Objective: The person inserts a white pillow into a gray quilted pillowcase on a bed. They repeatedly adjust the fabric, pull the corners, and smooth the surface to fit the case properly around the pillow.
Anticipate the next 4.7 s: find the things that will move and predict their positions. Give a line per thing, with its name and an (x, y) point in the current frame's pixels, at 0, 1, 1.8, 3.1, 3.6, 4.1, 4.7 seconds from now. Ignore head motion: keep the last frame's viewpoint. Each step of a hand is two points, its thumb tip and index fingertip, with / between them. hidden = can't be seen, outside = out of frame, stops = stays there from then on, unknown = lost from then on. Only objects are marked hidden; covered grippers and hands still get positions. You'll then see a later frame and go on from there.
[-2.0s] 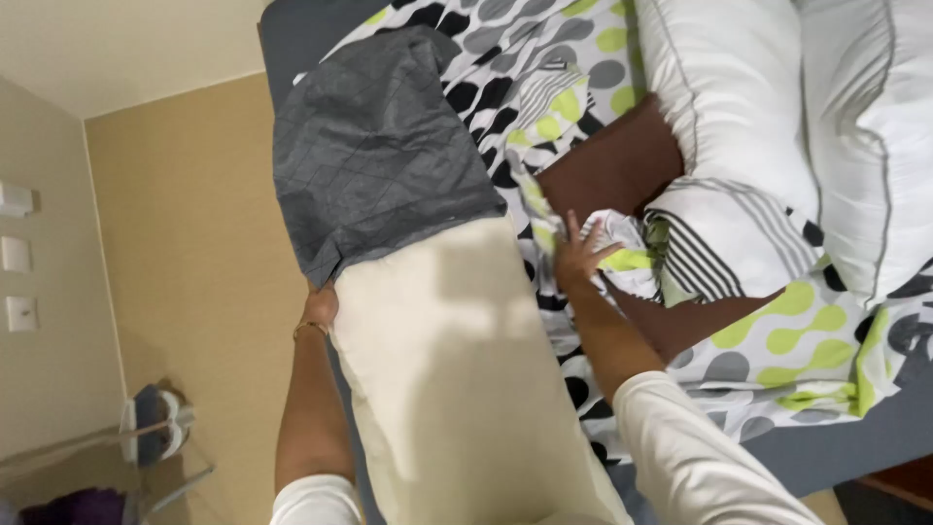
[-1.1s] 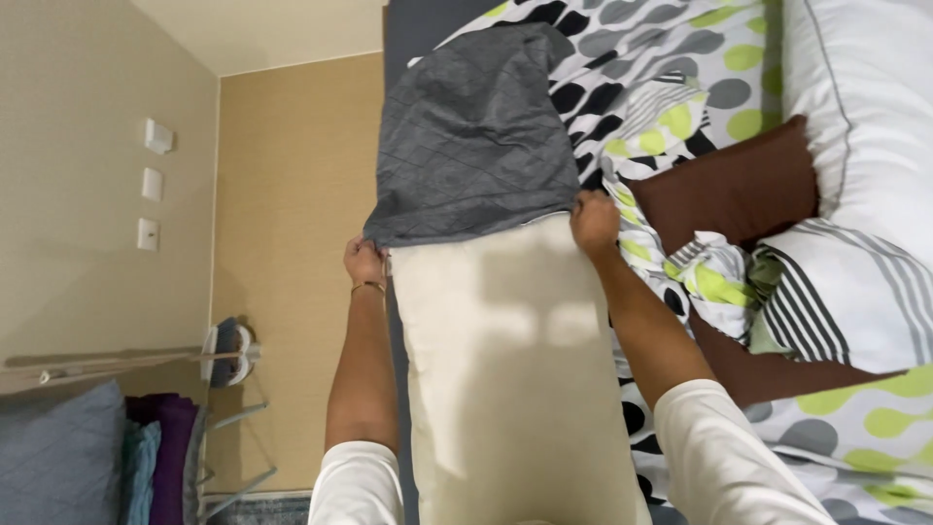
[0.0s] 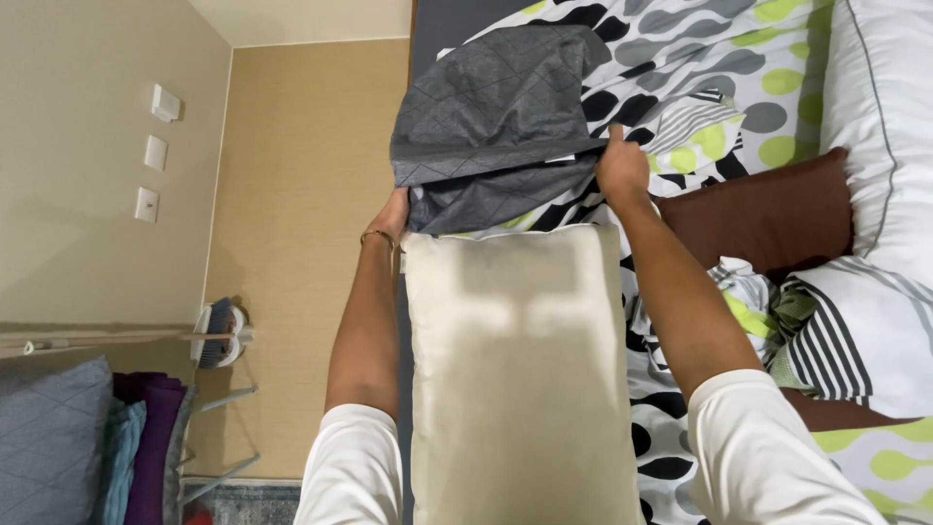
gray quilted pillowcase: (499, 128) (500, 133) (516, 147) (510, 144) (503, 148) (510, 135) (506, 135)
left hand: (416, 168)/(422, 181) (401, 180)/(405, 193) (427, 229)/(412, 221) (440, 239)/(434, 230) (394, 251)/(396, 243) (422, 239)/(420, 228) (425, 238)/(415, 228)
right hand: (606, 160)/(611, 133) (614, 173)/(630, 161) (635, 225)/(632, 204) (618, 250)/(617, 241) (604, 274)/(598, 274) (446, 299)/(484, 280) (497, 277)/(505, 285)

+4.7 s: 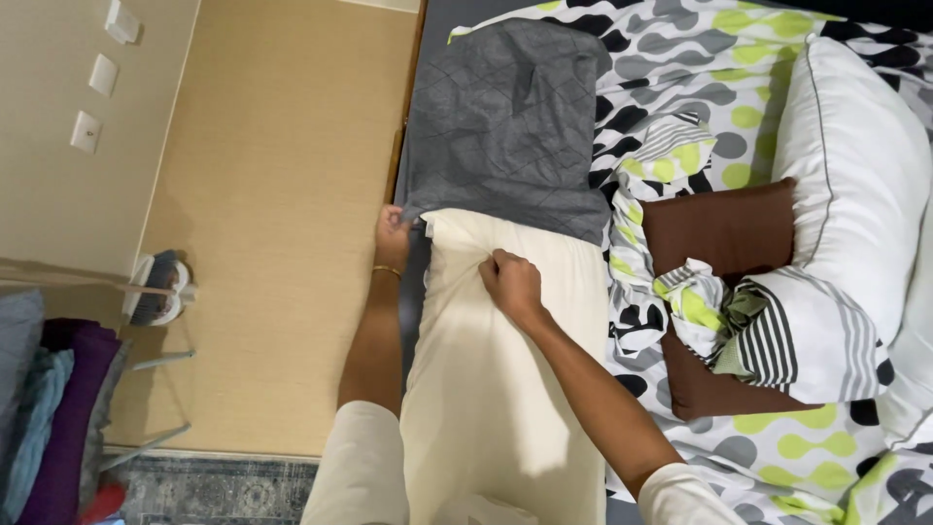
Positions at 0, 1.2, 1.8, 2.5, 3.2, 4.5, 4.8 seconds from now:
white pillow: (507, 357) (519, 377) (519, 377) (519, 377) (519, 377) (490, 370) (497, 404)
gray quilted pillowcase: (506, 131) (531, 150) (517, 157) (520, 155) (516, 182) (503, 156) (522, 180)
left hand: (411, 221)/(402, 210) (464, 269)/(465, 259) (392, 250)/(388, 242) (418, 249)/(412, 222) (442, 288)/(452, 280) (407, 249)/(414, 234) (445, 281)/(455, 264)
right hand: (487, 266)/(494, 275) (574, 246)/(592, 217) (597, 292)/(607, 291) (586, 266)/(595, 273) (590, 270)/(593, 264) (437, 295)/(455, 250) (459, 285)/(463, 254)

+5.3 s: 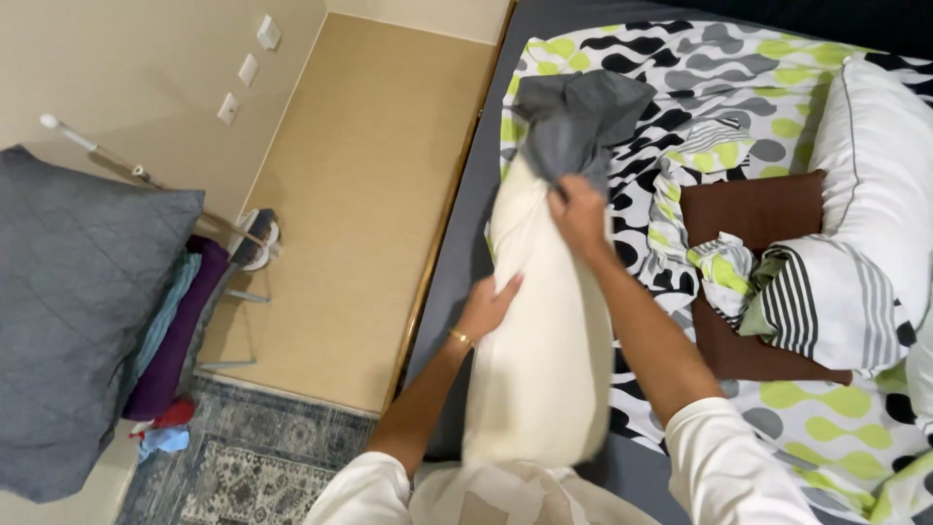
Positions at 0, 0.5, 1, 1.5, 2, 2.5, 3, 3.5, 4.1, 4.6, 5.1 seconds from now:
white pillow: (542, 306) (522, 295) (533, 316) (531, 309) (522, 308) (538, 332) stops
gray quilted pillowcase: (576, 124) (549, 121) (556, 145) (551, 158) (546, 148) (562, 165) (562, 177) (567, 171) (560, 182) (552, 196) (563, 185)
left hand: (517, 280)/(511, 301) (618, 330)/(610, 325) (553, 281)/(542, 252) (582, 296)/(580, 262) (573, 261)/(571, 242) (487, 213)/(486, 197) (492, 241)/(484, 236) (500, 236)/(500, 235) (515, 246)/(509, 250) (470, 233)/(463, 231) (513, 255)/(505, 253)
right hand: (550, 193)/(555, 188) (621, 230)/(619, 226) (601, 236)/(603, 234) (604, 237)/(602, 235) (607, 247)/(603, 247) (621, 257)/(628, 239) (640, 272)/(639, 267) (631, 259)/(635, 255) (570, 264)/(568, 256) (496, 272)/(489, 268) (513, 230)/(509, 224)

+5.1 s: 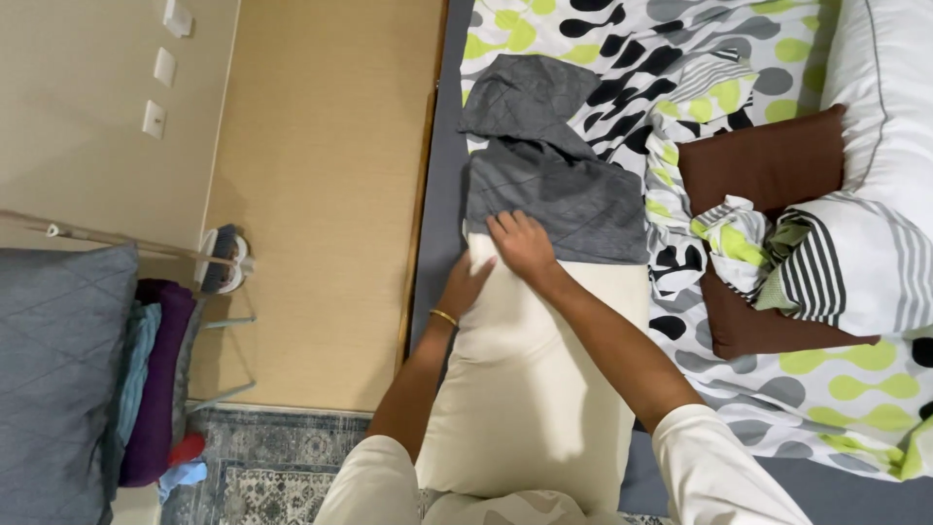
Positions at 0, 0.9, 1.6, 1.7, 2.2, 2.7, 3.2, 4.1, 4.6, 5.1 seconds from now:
white pillow: (539, 335) (533, 314) (521, 290) (514, 297) (508, 302) (519, 295) (502, 300) (494, 294) (513, 275) (528, 281)
gray quilted pillowcase: (547, 168) (524, 110) (540, 110) (538, 115) (531, 119) (560, 118) (545, 122) stops
left hand: (498, 260)/(490, 253) (557, 268)/(521, 226) (591, 276)/(562, 262) (577, 273)/(548, 259) (607, 268)/(581, 251) (580, 234)/(583, 251) (555, 219)/(561, 229) (582, 253)/(561, 250) (554, 208)/(551, 224) (519, 222)/(496, 219)
right hand: (495, 229)/(489, 221) (549, 160)/(550, 157) (628, 228)/(637, 215) (629, 227)/(639, 216) (632, 219)/(635, 219) (623, 229)/(621, 231) (595, 251)/(593, 248) (615, 233)/(609, 229) (577, 249)/(574, 248) (604, 233)/(612, 223)

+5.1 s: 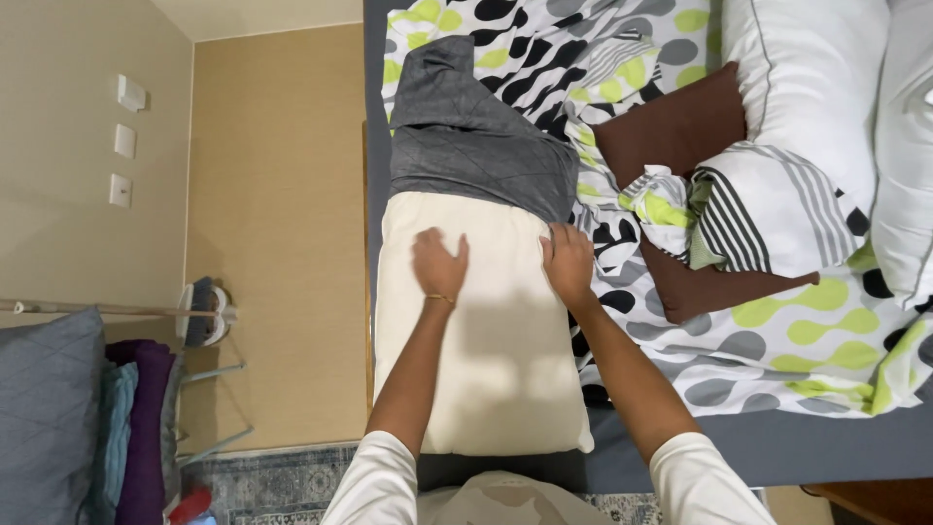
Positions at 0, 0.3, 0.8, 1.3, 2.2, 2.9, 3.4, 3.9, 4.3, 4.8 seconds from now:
white pillow: (481, 292) (480, 300) (485, 305) (494, 312) (500, 300) (481, 265) (553, 283) (502, 303) (512, 314) (493, 308)
gray quilted pillowcase: (469, 139) (476, 151) (480, 149) (495, 166) (480, 157) (449, 72) (501, 121) (469, 176) (471, 181) (457, 179)
left hand: (464, 237)/(443, 238) (433, 272)/(432, 286) (450, 278)/(444, 297) (439, 265)/(442, 281) (445, 252)/(453, 261) (493, 213)/(483, 194) (625, 225)/(620, 214) (569, 281)/(563, 277) (558, 267)/(518, 269) (515, 243)/(516, 255)
right hand: (541, 236)/(548, 226) (535, 226)/(538, 217) (522, 217)/(526, 216) (507, 261)/(514, 260) (435, 237)/(438, 237) (520, 145)/(511, 141) (589, 200)/(585, 197) (566, 231)/(565, 224) (574, 225)/(563, 220) (565, 248)/(559, 247)

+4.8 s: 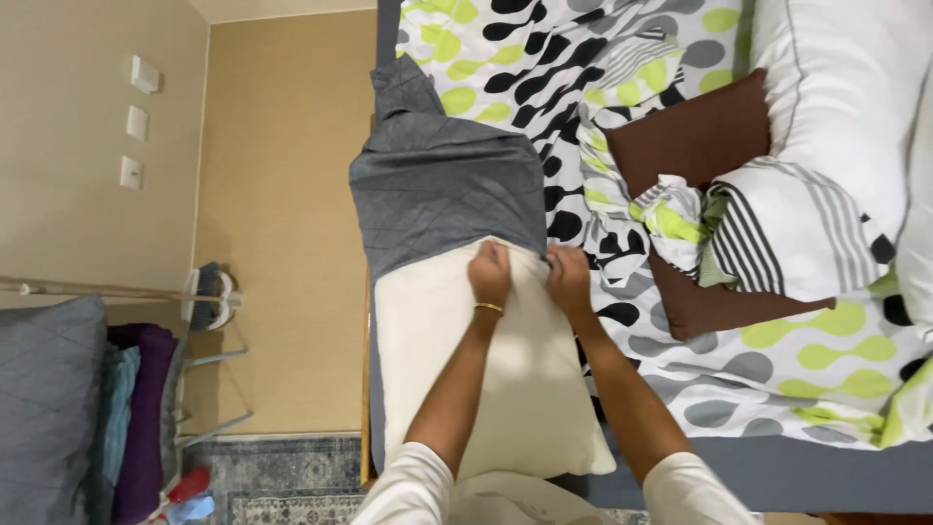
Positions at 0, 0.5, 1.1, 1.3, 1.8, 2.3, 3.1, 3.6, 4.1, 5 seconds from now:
white pillow: (474, 309) (467, 338) (473, 343) (474, 343) (462, 349) (474, 340) (485, 346) (480, 342) (488, 342) (475, 345)
gray quilted pillowcase: (445, 178) (447, 197) (450, 202) (453, 199) (459, 204) (468, 199) (491, 211) (475, 216) (488, 222) (465, 226)
left hand: (499, 246)/(500, 258) (474, 254)/(475, 265) (514, 304)/(489, 315) (511, 298)/(499, 311) (481, 288)/(486, 302) (472, 301)/(460, 305) (519, 303)/(512, 305) (390, 302)/(393, 284) (401, 305)/(396, 282) (382, 294)/(378, 266)
right hand: (549, 254)/(544, 253) (550, 291)/(547, 285) (543, 275)/(547, 260) (553, 271)/(547, 265) (553, 312)/(548, 308) (562, 281)/(558, 279) (547, 299)/(536, 288) (546, 320)/(528, 315) (526, 331)/(508, 318) (540, 327)/(528, 320)

